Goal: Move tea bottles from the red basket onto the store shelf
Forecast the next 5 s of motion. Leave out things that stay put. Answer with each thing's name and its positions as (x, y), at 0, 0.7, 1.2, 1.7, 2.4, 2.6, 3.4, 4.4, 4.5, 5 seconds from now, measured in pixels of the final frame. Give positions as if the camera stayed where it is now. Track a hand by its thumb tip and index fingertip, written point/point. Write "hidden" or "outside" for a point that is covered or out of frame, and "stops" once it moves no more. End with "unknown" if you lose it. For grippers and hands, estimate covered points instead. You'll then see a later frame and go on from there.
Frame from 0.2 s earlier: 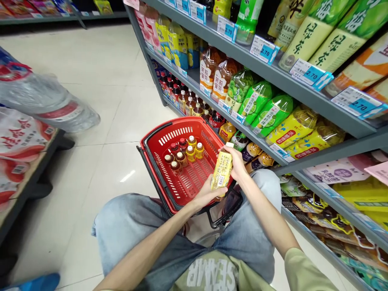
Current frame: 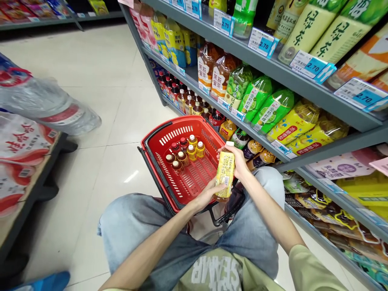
left hand: (227, 185)/(229, 178) (221, 190)/(227, 175) (222, 190)/(227, 175) (223, 184)/(227, 176) (225, 183)/(227, 175) (226, 183)/(226, 176) (231, 198)/(228, 170) (225, 190)/(220, 172) stops

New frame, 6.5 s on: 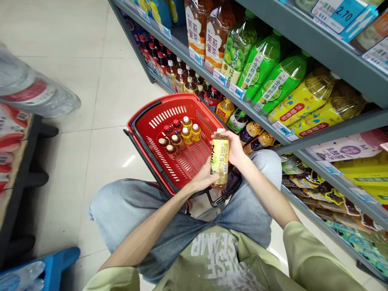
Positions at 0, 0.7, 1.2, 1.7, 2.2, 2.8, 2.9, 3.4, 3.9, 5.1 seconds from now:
yellow-label tea bottle with white cap: (219, 159) (221, 169) (221, 168) (221, 167) (219, 165) (220, 166) (220, 165) (218, 165) (219, 165) (214, 163)
left hand: (221, 175)/(219, 153) (213, 184)/(231, 168) (219, 184)/(230, 165) (218, 180)/(228, 164) (217, 177)/(227, 163) (219, 178)/(227, 162) stops
right hand: (221, 133)/(218, 132) (224, 127)/(216, 129) (222, 126)/(214, 132) (218, 126)/(212, 133) (217, 125)/(212, 132) (217, 127)/(212, 133) (216, 126)/(212, 132) (218, 126)/(213, 132) (219, 126)/(213, 132) (213, 130)/(215, 138)

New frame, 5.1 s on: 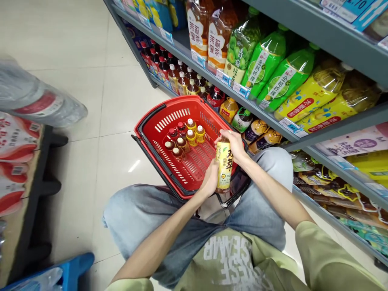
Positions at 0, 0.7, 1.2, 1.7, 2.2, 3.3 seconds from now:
yellow-label tea bottle with white cap: (224, 164) (225, 168) (231, 151) (219, 136) hidden outside

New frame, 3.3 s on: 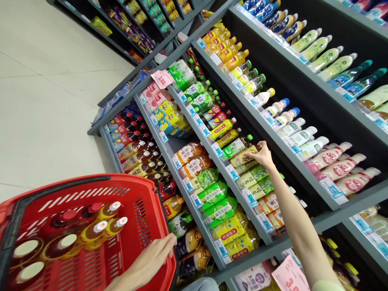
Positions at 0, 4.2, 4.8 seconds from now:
left hand: (174, 238)/(172, 256) (134, 257)/(137, 255) outside
right hand: (246, 153)/(257, 146) (245, 146)/(249, 147) outside

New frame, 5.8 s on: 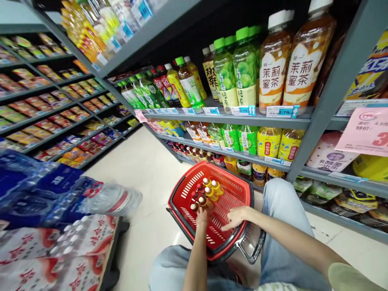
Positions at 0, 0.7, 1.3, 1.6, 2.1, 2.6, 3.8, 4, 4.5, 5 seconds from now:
yellow-label tea bottle with white cap: (210, 216) (226, 219) (228, 225) (225, 219) (238, 211) hidden hidden (235, 209) stops
right hand: (222, 233)/(235, 229) (231, 230)/(229, 218) (229, 228)/(221, 220) (226, 229)/(219, 217) (236, 198)/(235, 197) unknown

